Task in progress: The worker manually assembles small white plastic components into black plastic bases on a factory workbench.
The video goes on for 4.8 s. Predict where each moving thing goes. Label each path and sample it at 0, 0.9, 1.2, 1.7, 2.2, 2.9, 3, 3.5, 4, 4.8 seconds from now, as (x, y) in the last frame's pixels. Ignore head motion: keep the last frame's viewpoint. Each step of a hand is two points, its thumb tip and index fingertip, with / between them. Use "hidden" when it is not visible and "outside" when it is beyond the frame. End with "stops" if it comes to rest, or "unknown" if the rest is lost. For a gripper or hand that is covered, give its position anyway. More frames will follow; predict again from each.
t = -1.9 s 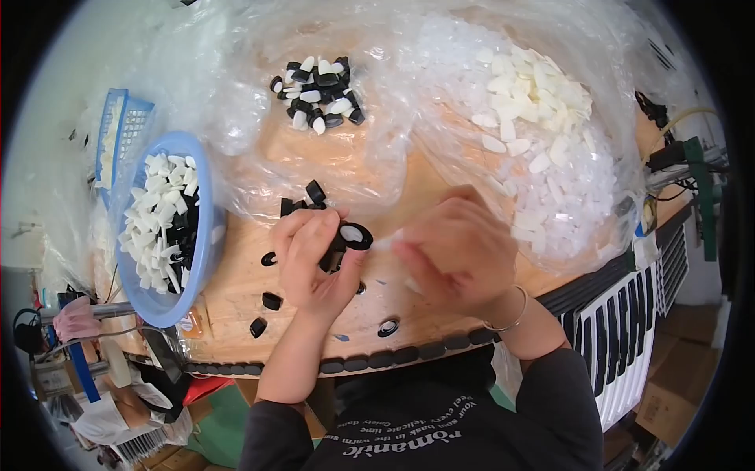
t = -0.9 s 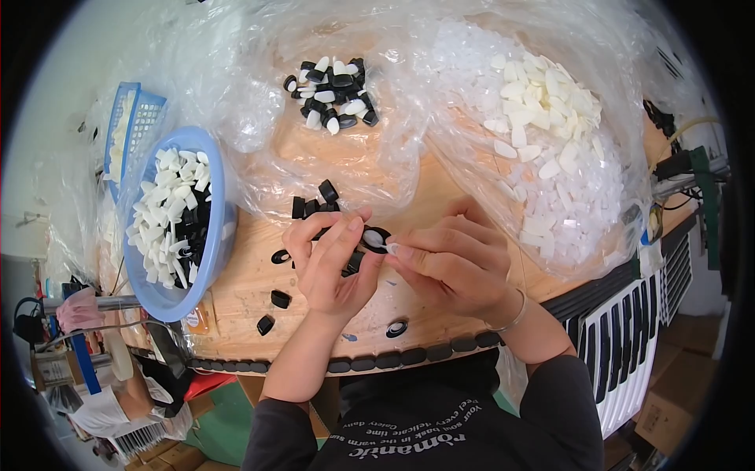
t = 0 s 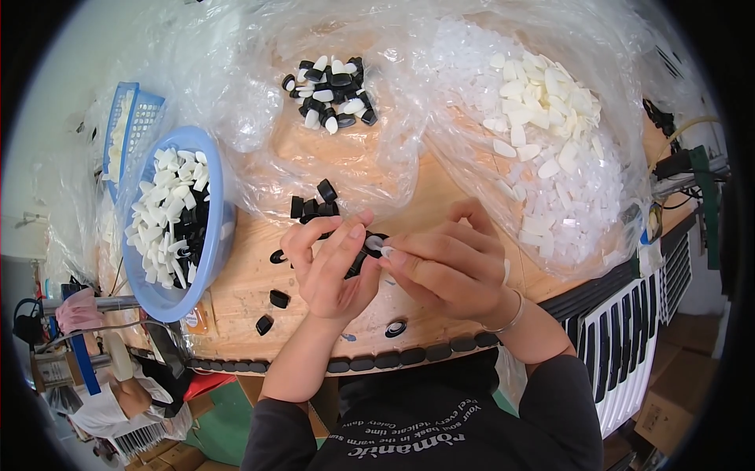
black oval base with white tip: (375, 245) (374, 247) (374, 245) (374, 245) (373, 246) (380, 251) (380, 251) (377, 253) (375, 241) (337, 202)
translucent plastic strip: (383, 250) (385, 249) (388, 247) (388, 233) (385, 251) hidden hidden hidden hidden hidden
left hand: (378, 244)/(362, 226) (370, 243)/(359, 224) (374, 244)/(358, 224) (377, 243)/(355, 220) (372, 247)/(355, 223) (383, 249)/(364, 227) (388, 248)/(370, 227) (382, 251)/(372, 234) (367, 245)/(368, 221) (332, 221)/(341, 177)
right hand: (390, 263)/(399, 260) (390, 259)/(403, 263) (391, 256)/(405, 259) (397, 243)/(415, 248) (393, 263)/(403, 265) (398, 252)/(393, 228) (391, 254)/(381, 229) (383, 255)/(373, 239) (376, 244)/(369, 229) (449, 97)/(454, 92)

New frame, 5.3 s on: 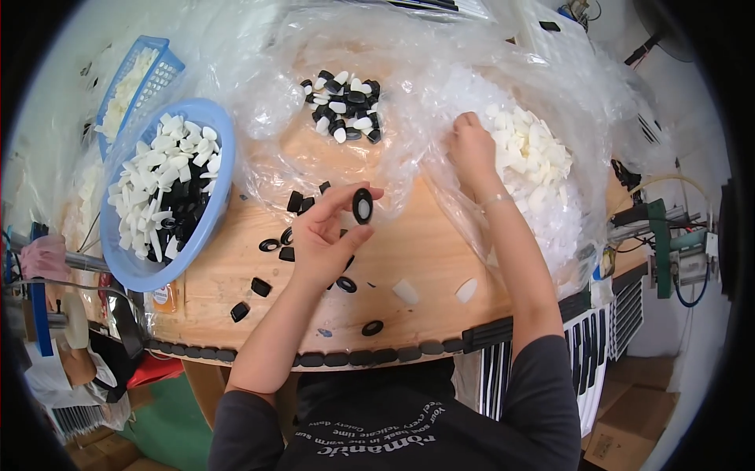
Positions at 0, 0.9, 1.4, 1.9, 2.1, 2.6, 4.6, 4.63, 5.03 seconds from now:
black oval base with white tip: (362, 206) (382, 222) (388, 237) (397, 204) (396, 206) (382, 150) hidden hidden hidden
left hand: (373, 233)/(365, 185) (382, 236)/(378, 205) (392, 248)/(390, 215) (375, 221)/(371, 206) (362, 213)/(368, 215) (331, 185)/(334, 180) (368, 237)/(380, 216) stops
right hand: (453, 136)/(455, 133) (391, 228)/(399, 226) (389, 228)/(390, 221) (402, 211)/(396, 191) (404, 213)/(398, 194) (382, 174)/(390, 153) (397, 232)/(398, 220) (395, 233)/(396, 221) (392, 239)/(386, 227)

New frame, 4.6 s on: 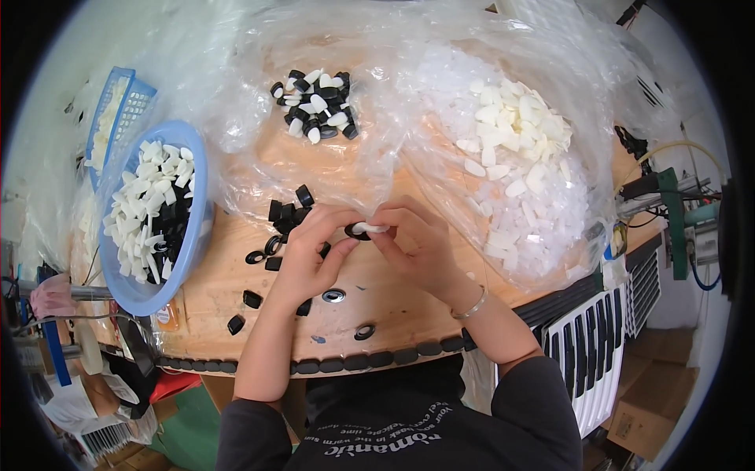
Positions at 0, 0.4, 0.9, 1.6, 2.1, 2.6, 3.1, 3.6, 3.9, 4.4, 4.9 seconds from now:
black oval base: (357, 231) (355, 229) (364, 222) (363, 220) (362, 230) (363, 230) (361, 233) (359, 236) (365, 240) stops
white plastic tip: (373, 228) (369, 237) (383, 225) (376, 214) (366, 225) (365, 228) (362, 232) (360, 236) (366, 238) stops
left hand: (349, 241)/(357, 218) (350, 238)/(357, 215) (351, 230)/(350, 221) (352, 230)/(351, 226) (351, 234)/(353, 223) (350, 236)/(351, 224) (353, 234)/(358, 224) (358, 249)/(357, 229) (354, 243)/(359, 230) (355, 252)/(359, 237) (358, 251)/(362, 237)
right hand: (376, 234)/(373, 223) (373, 240)/(364, 229) (368, 235)/(363, 221) (368, 237)/(378, 188) (368, 244)/(378, 218) (366, 243)/(370, 231) (370, 242)/(369, 235) (368, 248)/(368, 235) (370, 253)/(372, 240) (373, 256)/(374, 244) (376, 254)/(375, 243)

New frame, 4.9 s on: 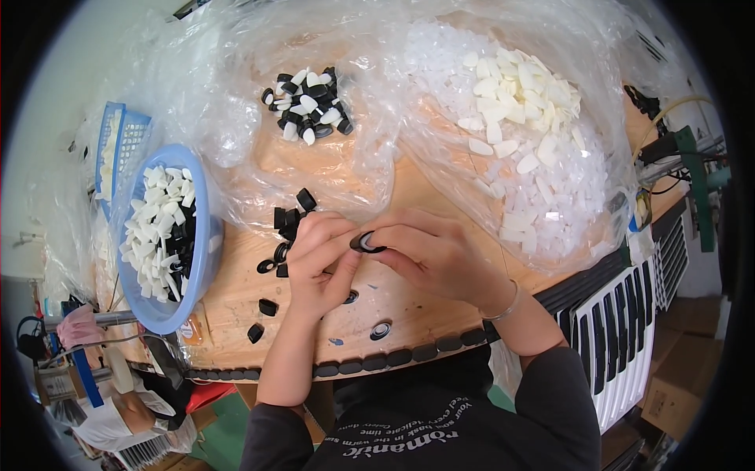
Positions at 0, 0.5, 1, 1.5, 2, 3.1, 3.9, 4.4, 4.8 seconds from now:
black oval base: (366, 243) (364, 240) (356, 241) (325, 234) (340, 227) (348, 246) stops
white plastic tip: (367, 240) (365, 239) (356, 240) (325, 234) (340, 227) (347, 245) stops
left hand: (362, 250)/(363, 237) (362, 244)/(360, 227) (358, 244)/(336, 218) (340, 240)/(313, 215) (351, 238)/(328, 208) (359, 251)/(329, 232) (355, 248)/(327, 225) (354, 249)/(322, 225) (354, 249)/(334, 224)
right hand: (377, 254)/(373, 244) (374, 251)/(374, 243) (364, 256)/(369, 248) (453, 152)/(451, 143) (494, 175)/(484, 173) (363, 258)/(362, 258) (354, 261)/(350, 252) (357, 257)/(353, 249) (359, 254)/(358, 242)

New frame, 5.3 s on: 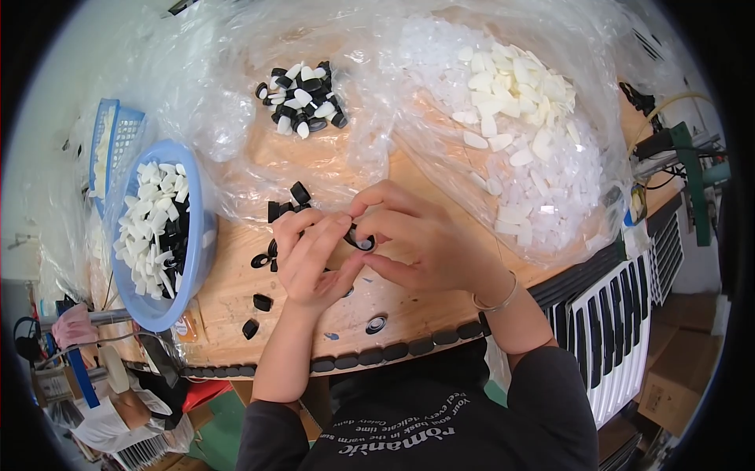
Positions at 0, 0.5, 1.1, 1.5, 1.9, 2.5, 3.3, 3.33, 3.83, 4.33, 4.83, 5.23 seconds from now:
black oval base: (359, 238) (364, 237) (340, 214) (359, 226) (358, 227) (354, 224) (357, 226) (358, 226) (346, 215) (307, 220) (344, 225) (364, 233)
white plastic tip: hidden hidden (340, 214) hidden hidden hidden hidden hidden (346, 215) (306, 219) (344, 225) (364, 233)
translucent plastic strip: (366, 244) (373, 243) (379, 215) hidden hidden hidden hidden hidden hidden hidden (382, 201) (370, 232)
left hand: (363, 246)/(347, 218) (373, 247)/(358, 220) (348, 230)/(336, 201) (361, 237)/(348, 208) (363, 239)/(352, 212) (361, 237)/(346, 207) (363, 240)/(353, 209) (363, 240)/(353, 209) (349, 231)/(335, 200) (324, 231)/(291, 199) (353, 238)/(325, 208) (372, 244)/(347, 215)
right hand: (369, 252)/(368, 238) (373, 253)/(383, 240) (395, 219)/(398, 213) (370, 220)/(376, 216) (368, 230)/(370, 223) (365, 222)/(368, 221) (368, 224)/(368, 220) (369, 224)/(369, 220) (366, 220)/(368, 212) (356, 275)/(347, 263) (376, 216)/(372, 195) (375, 229)/(386, 221)

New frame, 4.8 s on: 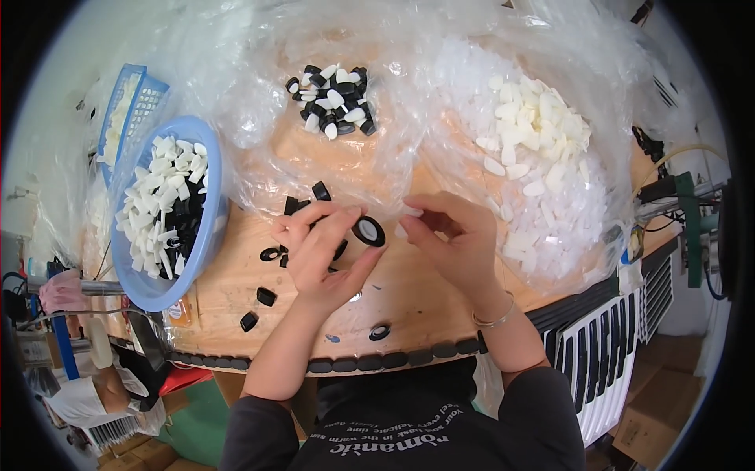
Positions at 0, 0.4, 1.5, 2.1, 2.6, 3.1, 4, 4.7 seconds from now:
black oval base: (368, 230) (386, 240) (381, 239) (382, 241) (374, 224) (337, 212) (361, 220) (378, 224)
white plastic tip: (368, 230) (386, 240) (382, 236) (378, 228) (374, 223) (336, 212) (360, 219) hidden
translucent plastic strip: (407, 212) (397, 239) hidden hidden hidden hidden hidden hidden
left hand: (373, 244)/(355, 210) (390, 252)/(375, 220) (385, 247)/(370, 215) (382, 249)/(377, 222) (374, 238)/(366, 204) (350, 229)/(326, 192) (371, 237)/(349, 200) (372, 238)/(371, 204)
right hand: (399, 225)/(399, 205) (401, 238)/(416, 231) (390, 244)/(382, 222) (379, 240)/(375, 227) (381, 228)/(371, 218) (500, 166)/(503, 163) (448, 163)/(449, 157) (390, 233)/(389, 231)

